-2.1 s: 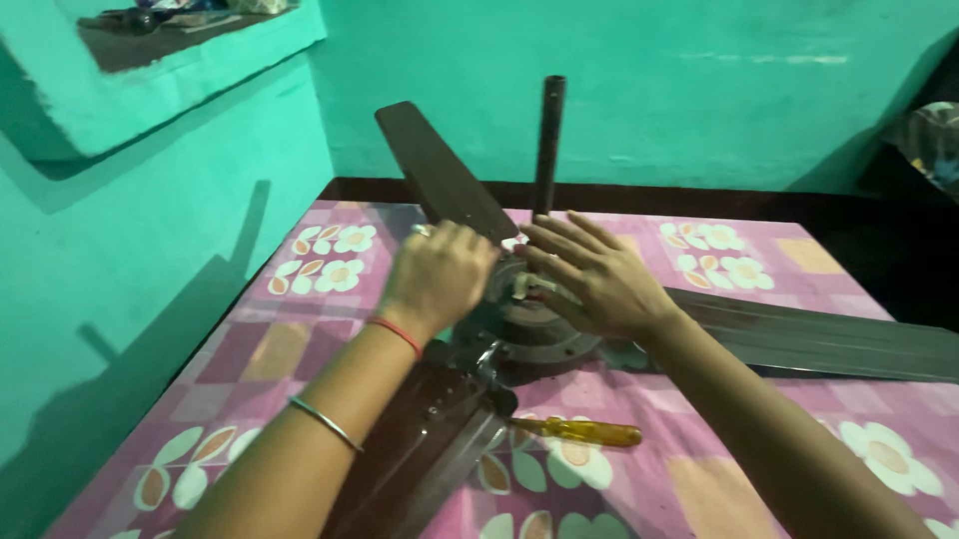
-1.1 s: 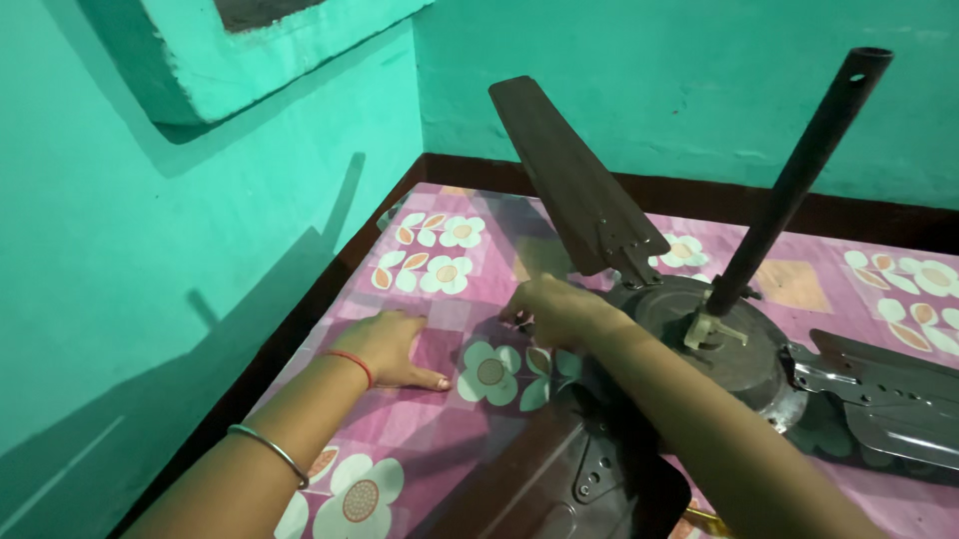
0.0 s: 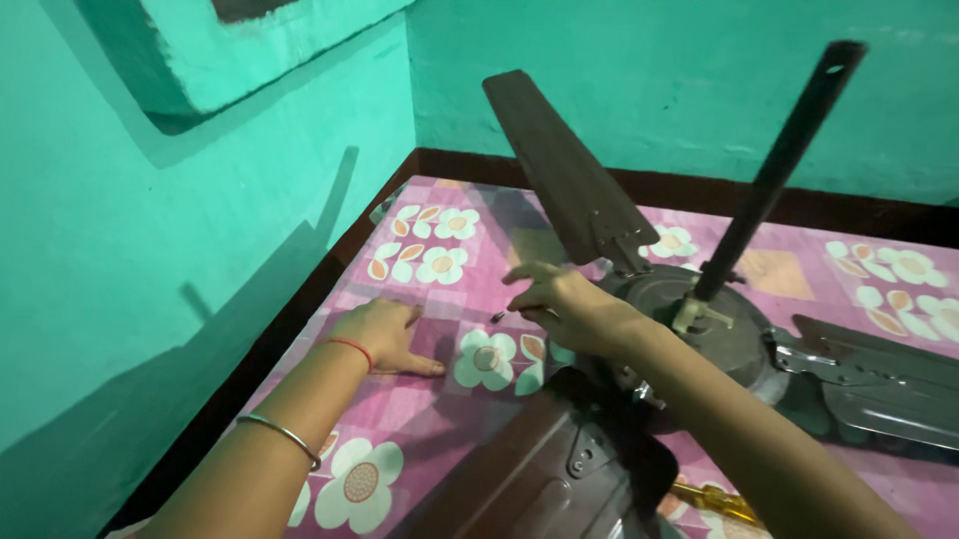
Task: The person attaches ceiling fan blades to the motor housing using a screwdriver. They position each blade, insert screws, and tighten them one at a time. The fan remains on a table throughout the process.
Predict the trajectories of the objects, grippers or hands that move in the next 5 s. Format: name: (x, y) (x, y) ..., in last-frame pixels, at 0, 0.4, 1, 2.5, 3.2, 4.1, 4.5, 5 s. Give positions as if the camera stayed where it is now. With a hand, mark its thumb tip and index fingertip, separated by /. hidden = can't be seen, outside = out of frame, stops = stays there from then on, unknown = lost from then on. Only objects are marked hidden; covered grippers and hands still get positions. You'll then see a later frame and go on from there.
yellow-handled screwdriver: (710, 500) (710, 500) (710, 500) (710, 500) (718, 494) (895, 205) (861, 234) (877, 217)
dark brown fan blade: (892, 389) (892, 389) (892, 389) outside outside outside outside outside
left hand: (436, 379)/(415, 308) (442, 374)/(427, 346) (790, 226)/(778, 226) (854, 397)/(874, 401) outside/(813, 505) outside (950, 194)/(902, 161) outside/(917, 164)
right hand: (527, 317)/(511, 308) (662, 344)/(647, 314) (876, 337)/(875, 317) (804, 334)/(796, 315) (805, 331)/(798, 315) (790, 335)/(786, 324) stops

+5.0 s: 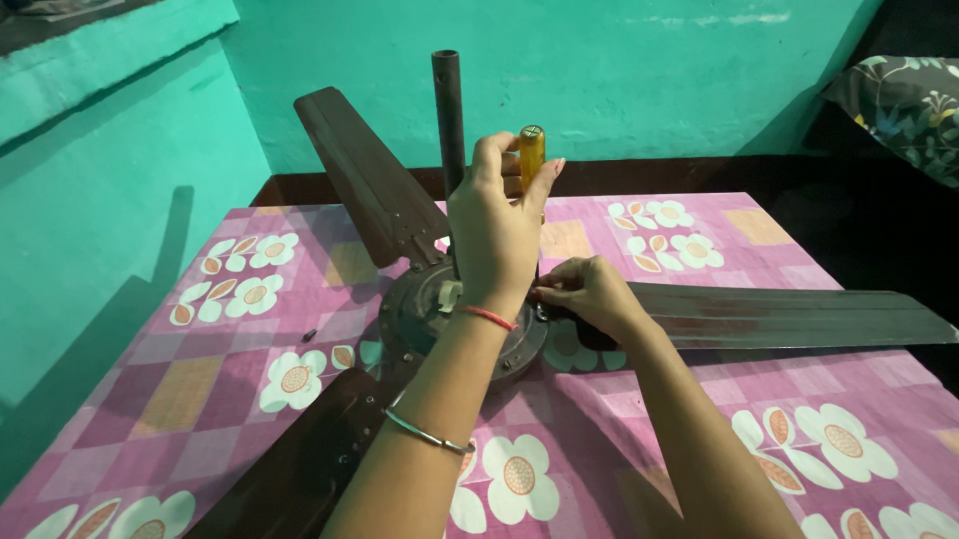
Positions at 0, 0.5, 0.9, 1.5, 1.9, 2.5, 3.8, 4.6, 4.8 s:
yellow-handled screwdriver: (535, 187) (549, 166) (564, 149) (573, 146) (575, 145) (572, 149) (582, 146) (574, 145) (571, 146)
left hand: (560, 160)/(522, 143) (567, 149)/(554, 106) (581, 152)/(579, 92) (586, 151)/(584, 92) (586, 151)/(584, 94) (580, 148)/(582, 97) (594, 153)/(595, 99) (585, 152)/(591, 101) (582, 155)/(588, 107)

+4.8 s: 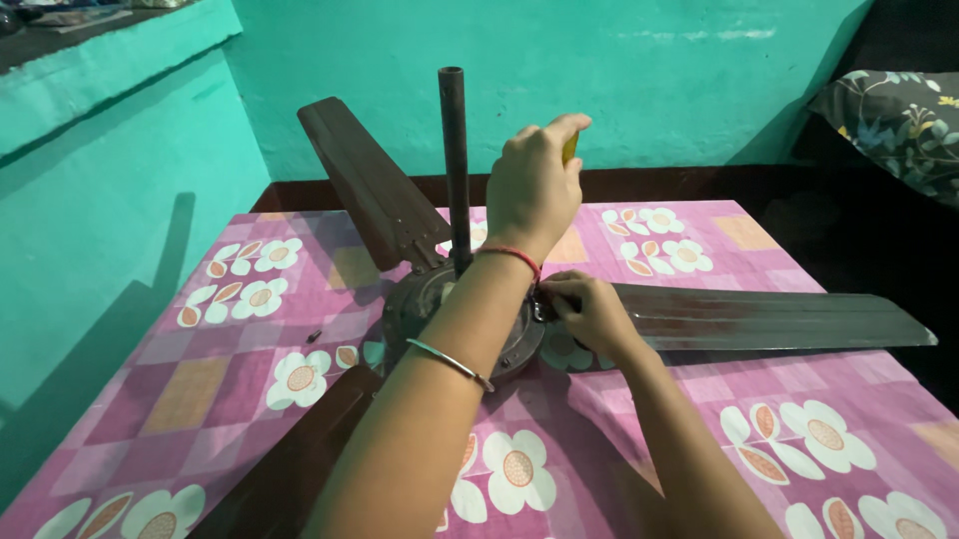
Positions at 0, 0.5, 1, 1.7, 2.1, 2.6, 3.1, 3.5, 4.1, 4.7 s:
dark brown fan blade: (736, 317) (731, 315) (767, 285) (763, 281) stops
right hand: (555, 299)/(543, 284) (705, 315)/(811, 344) (745, 293)/(750, 292) (720, 292)/(763, 283) (709, 295)/(737, 283) stops

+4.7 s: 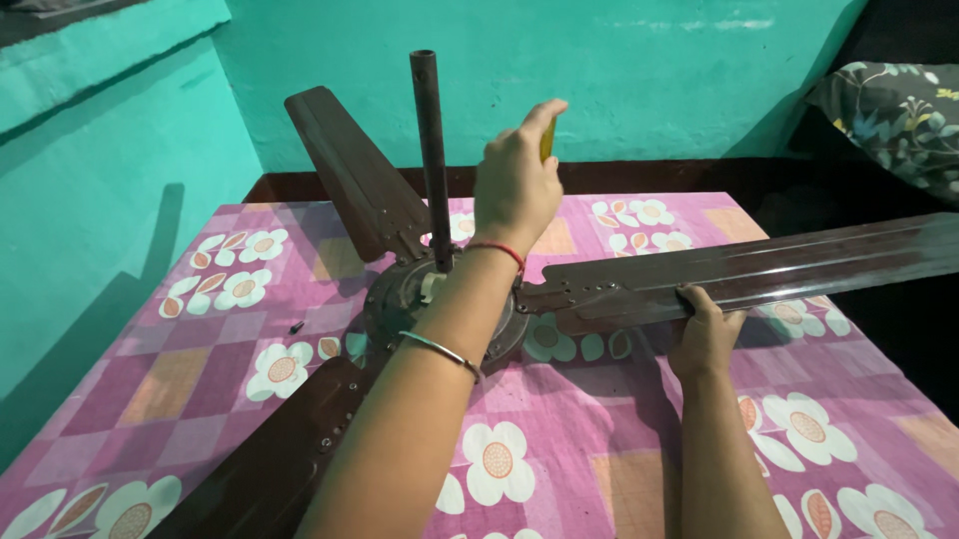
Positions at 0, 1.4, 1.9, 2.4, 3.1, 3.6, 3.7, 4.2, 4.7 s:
yellow-handled screwdriver: (545, 150) (548, 156) (556, 152) (545, 171) (221, 207) (214, 256) (218, 254) (295, 205) (485, 193)
dark brown fan blade: (742, 274) (744, 279) (744, 277) (741, 279) (719, 280) stops
small dark screw: (295, 326) (295, 326) (295, 326) (295, 326) (295, 326) hidden hidden hidden (517, 297)
left hand: (555, 158)/(555, 95) (560, 166)/(554, 113) (564, 165)/(561, 106) (557, 181)/(556, 108) (251, 183)/(222, 97) (208, 264)/(226, 212) (209, 260)/(226, 206) (311, 181)/(304, 92) (509, 180)/(483, 81)
right hand: (686, 288)/(721, 272) (685, 289)/(716, 273) (680, 290)/(705, 279) (677, 287)/(718, 283) (325, 308)/(302, 302) (296, 328)/(299, 333) (296, 330)/(295, 333) (408, 308)/(395, 297) (530, 303)/(521, 287)

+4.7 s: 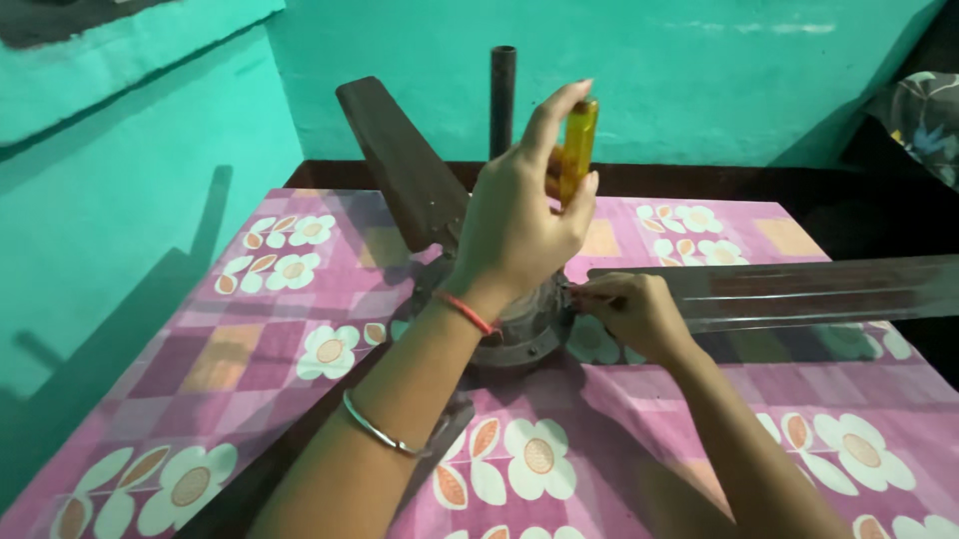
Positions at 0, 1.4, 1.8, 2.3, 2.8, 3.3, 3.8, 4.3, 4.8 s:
yellow-handled screwdriver: (571, 187) (577, 196) (588, 196) (590, 196) (603, 181) (599, 181) (600, 188) (606, 188) (610, 187)
left hand: (594, 176)/(585, 75) (602, 183)/(577, 107) (615, 186)/(595, 110) (616, 187)/(599, 110) (623, 177)/(621, 101) (620, 180)/(618, 106) (622, 177)/(617, 108) (629, 173)/(635, 100) (635, 177)/(648, 105)

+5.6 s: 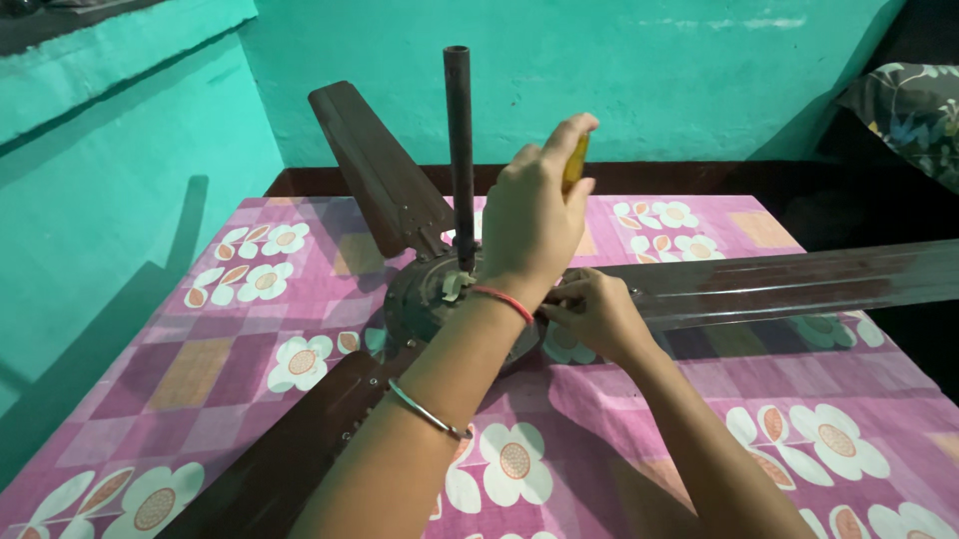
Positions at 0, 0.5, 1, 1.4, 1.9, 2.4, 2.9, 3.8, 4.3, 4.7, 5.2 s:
right hand: (545, 310)/(546, 292) (546, 311)/(546, 295) (544, 311)/(545, 294) (547, 312)/(547, 294) (547, 311)/(548, 292) (547, 311)/(547, 294) (545, 312)/(546, 293) (548, 311)/(547, 294) (546, 311)/(548, 294) (546, 313)/(546, 297) (632, 278)/(685, 237)

